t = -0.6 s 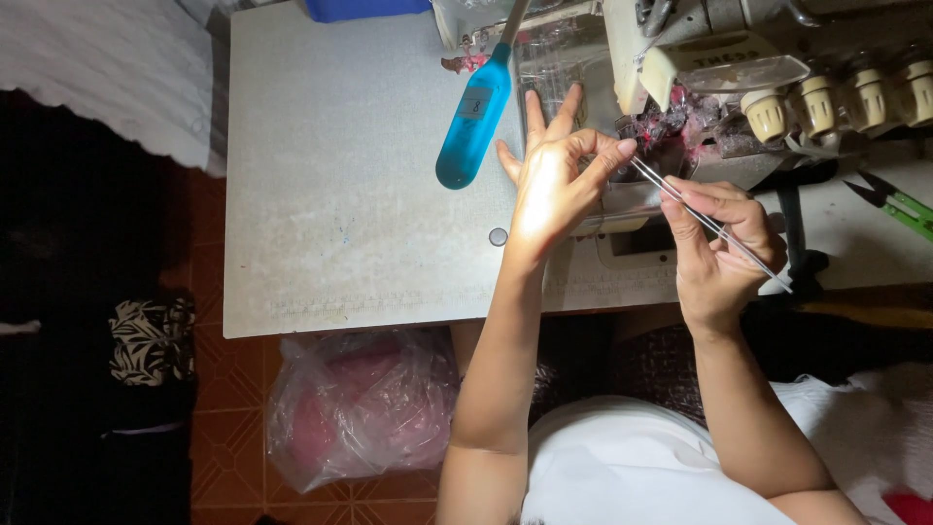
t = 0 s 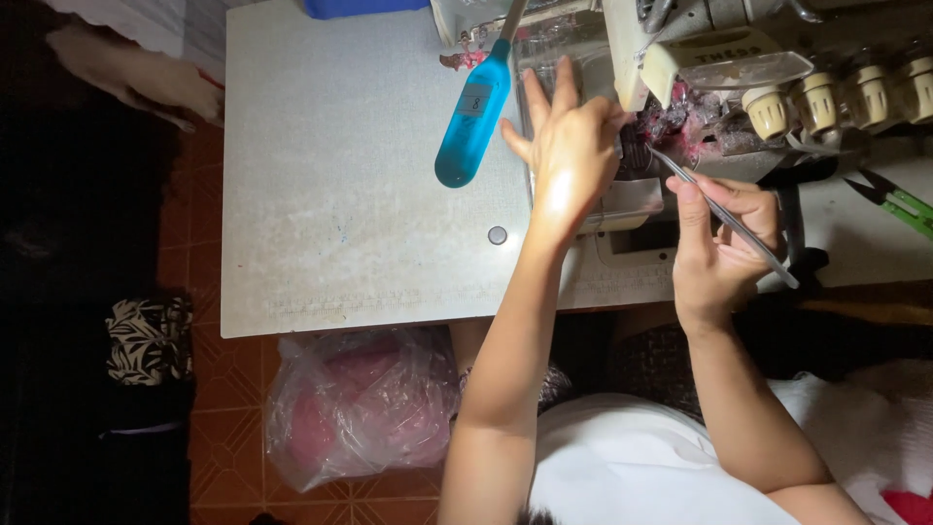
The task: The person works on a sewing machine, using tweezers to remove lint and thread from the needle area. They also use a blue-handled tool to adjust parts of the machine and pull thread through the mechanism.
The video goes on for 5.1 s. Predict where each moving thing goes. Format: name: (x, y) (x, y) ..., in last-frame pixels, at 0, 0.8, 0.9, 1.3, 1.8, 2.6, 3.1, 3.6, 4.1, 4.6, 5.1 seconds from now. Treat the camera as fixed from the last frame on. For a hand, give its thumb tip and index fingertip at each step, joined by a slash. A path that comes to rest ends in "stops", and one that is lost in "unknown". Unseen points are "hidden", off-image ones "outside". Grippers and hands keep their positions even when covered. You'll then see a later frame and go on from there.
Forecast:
metal tweezers: (725, 216) (693, 207) (693, 209) (693, 206) (693, 204) (713, 206) (713, 201) (712, 200) (707, 194) (704, 202) (701, 203)
pink thread: hidden (641, 127) (640, 129) (638, 125) (638, 124) (643, 123) (642, 124) (641, 125) (639, 121) (641, 126) (601, 113)
left hand: (615, 128)/(619, 130) (604, 137)/(628, 129) (600, 139)/(626, 127) (627, 125)/(623, 137) (629, 124)/(618, 143) (612, 125)/(628, 122) (615, 130)/(631, 129) (614, 130)/(632, 130) (619, 129)/(628, 133) (614, 130)/(632, 133) (565, 124)/(575, 93)
right hand: (689, 184)/(704, 193) (667, 168)/(674, 181) (667, 168)/(673, 180) (668, 166)/(677, 174) (668, 165)/(676, 171) (680, 162)/(687, 177) (676, 160)/(688, 173) (674, 159)/(686, 171) (674, 158)/(683, 167) (671, 163)/(681, 174) (670, 164)/(679, 175)

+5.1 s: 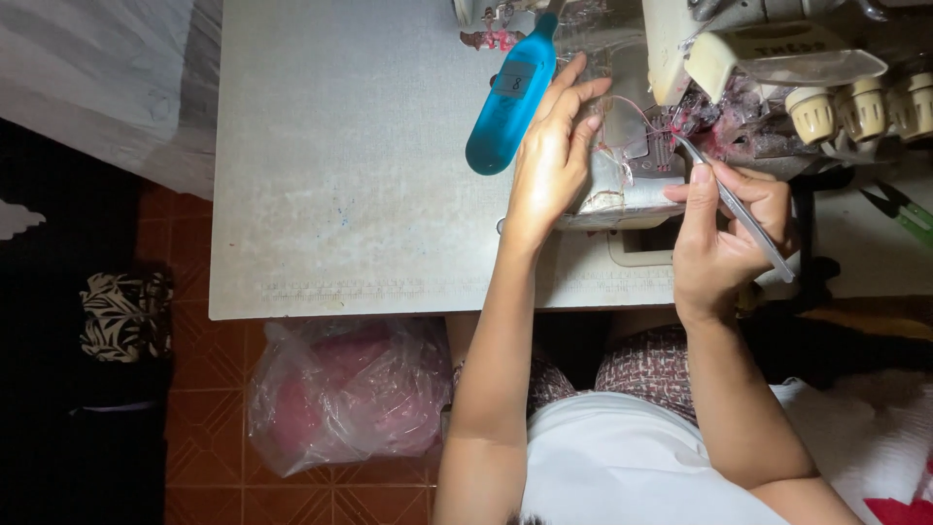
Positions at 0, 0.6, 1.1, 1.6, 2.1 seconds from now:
pink thread: (636, 106) (636, 108) (665, 119) stops
left hand: (593, 116)/(606, 83) (593, 115)/(604, 82) (630, 127)/(653, 121) (663, 121)/(651, 138) (646, 124)/(645, 130)

